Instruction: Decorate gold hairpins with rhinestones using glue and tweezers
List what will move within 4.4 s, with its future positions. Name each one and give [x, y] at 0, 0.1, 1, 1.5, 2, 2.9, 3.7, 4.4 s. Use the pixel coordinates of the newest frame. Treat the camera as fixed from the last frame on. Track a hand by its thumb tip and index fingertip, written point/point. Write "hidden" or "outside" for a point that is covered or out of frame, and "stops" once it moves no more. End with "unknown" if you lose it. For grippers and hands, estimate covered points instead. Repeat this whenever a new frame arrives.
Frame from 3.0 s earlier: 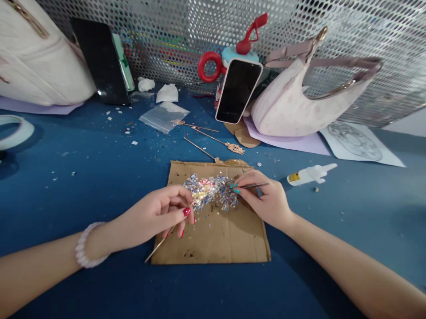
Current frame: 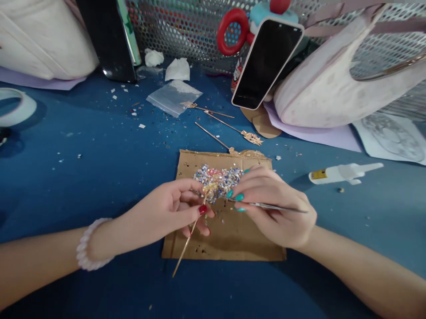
gold hairpin with pink flower: [201, 209] [201, 208] [201, 210] [198, 206] [197, 202] stops
metal tweezers: [265, 206] [261, 209] [268, 209] [274, 199] [264, 187] [262, 201] [263, 200] [264, 192]
left hand: [208, 214]/[208, 200] [207, 215]/[208, 201] [203, 211]/[206, 201] [202, 202]/[203, 196] [200, 205]/[200, 195] [200, 202]/[200, 194] stops
right hand: [234, 202]/[234, 207] [232, 204]/[231, 209] [240, 205]/[244, 208] [242, 194]/[248, 200] [240, 187]/[244, 191] [242, 196]/[244, 200] [242, 195]/[244, 200] [243, 191]/[245, 196]

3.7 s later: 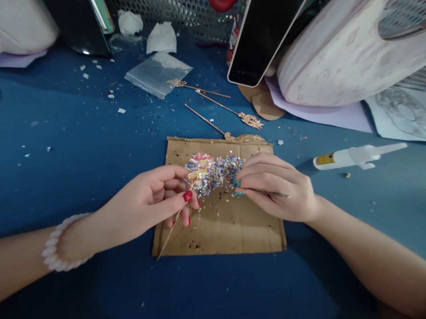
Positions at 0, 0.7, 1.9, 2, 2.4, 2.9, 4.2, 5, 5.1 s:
metal tweezers: [262, 191] [264, 182] [285, 197] [280, 199] [269, 204] [265, 208] [266, 209] [261, 182] [260, 180]
left hand: [191, 194]/[192, 184] [190, 193]/[193, 184] [193, 200]/[196, 191] [193, 203]/[199, 191] [194, 204]/[200, 191] [193, 206]/[201, 192] [195, 206]/[203, 191] [195, 196]/[197, 186] [196, 197]/[198, 187]
right hand: [239, 186]/[240, 191] [240, 181]/[242, 187] [240, 195]/[244, 202] [238, 195]/[241, 204] [230, 196]/[233, 205] [226, 201]/[229, 206] [229, 202]/[234, 208] [235, 180]/[238, 185] [235, 178]/[237, 183]

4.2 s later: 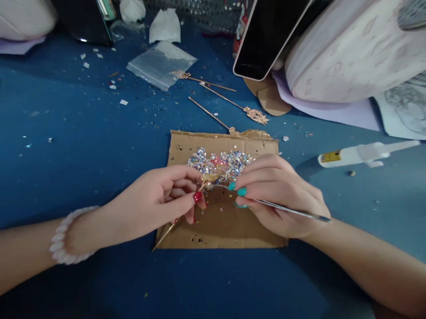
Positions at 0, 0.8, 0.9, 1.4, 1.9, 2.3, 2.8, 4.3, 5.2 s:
gold hairpin with pink flower: [196, 195] [193, 187] [194, 187] [195, 188] [195, 189] [192, 187] [192, 178] [192, 187] [146, 162]
metal tweezers: [273, 205] [268, 177] [266, 176] [259, 176] [260, 177] [261, 170] [254, 174] [264, 129] [270, 153]
brown cardboard sheet with rhinestones: [223, 191] [223, 191] [223, 191] [223, 191] [223, 191] [223, 191] [223, 191] [222, 180] [224, 195]
left hand: [199, 201]/[206, 186] [199, 191]/[201, 181] [200, 191]/[201, 182] [198, 193]/[204, 183] [199, 193]/[203, 180] [198, 188]/[203, 175] [195, 181]/[203, 169] [197, 189]/[199, 180] [152, 160]/[144, 150]
right hand: [234, 197]/[240, 203] [240, 175]/[243, 180] [240, 173]/[242, 179] [241, 173]/[239, 179] [245, 174]/[240, 178] [246, 170]/[241, 170] [238, 175]/[234, 173] [268, 140]/[257, 129] [259, 155]/[249, 148]

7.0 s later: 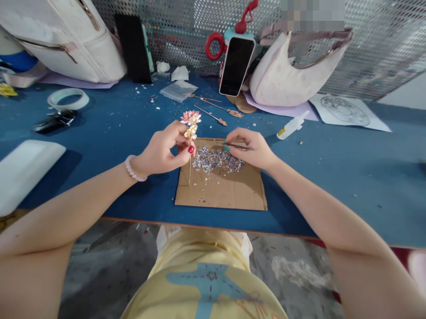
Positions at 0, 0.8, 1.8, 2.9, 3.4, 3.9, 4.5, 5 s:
metal tweezers: [238, 146] [230, 155] [231, 161] [233, 154] [230, 156] stops
left hand: [191, 150]/[190, 142] [191, 152]/[191, 148] [192, 151]/[191, 153] [189, 151]/[193, 148] stops
right hand: [229, 147]/[226, 143] [221, 161]/[218, 159] [227, 166]/[217, 170] [225, 156]/[216, 158] [225, 160]/[221, 161] stops

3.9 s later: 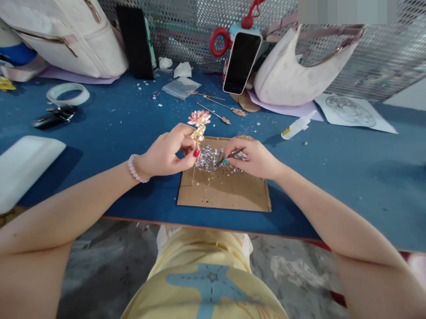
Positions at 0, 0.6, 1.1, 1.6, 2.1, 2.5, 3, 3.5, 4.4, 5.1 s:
left hand: [194, 150]/[197, 150] [194, 151]/[197, 151] [193, 151]/[197, 149] [194, 151]/[198, 148] [195, 150]/[197, 149] [194, 143]/[195, 135] [198, 145]/[201, 141] stops

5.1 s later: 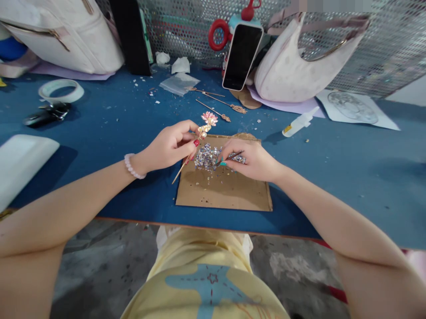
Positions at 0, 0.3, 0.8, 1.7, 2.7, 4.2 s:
gold hairpin with pink flower: [196, 144] [196, 144] [197, 144] [202, 157] [196, 141] [203, 164]
metal tweezers: [229, 159] [229, 159] [235, 153] [250, 144] [211, 169] [264, 163]
left hand: [195, 148]/[199, 141] [195, 148]/[199, 142] [196, 149]/[199, 143] [202, 160]/[205, 153] [196, 144]/[199, 139] [202, 167]/[206, 163]
right hand: [225, 160]/[221, 162] [225, 160]/[221, 162] [229, 156]/[228, 158] [238, 151]/[242, 147] [208, 170]/[206, 173] [248, 164]/[251, 168]

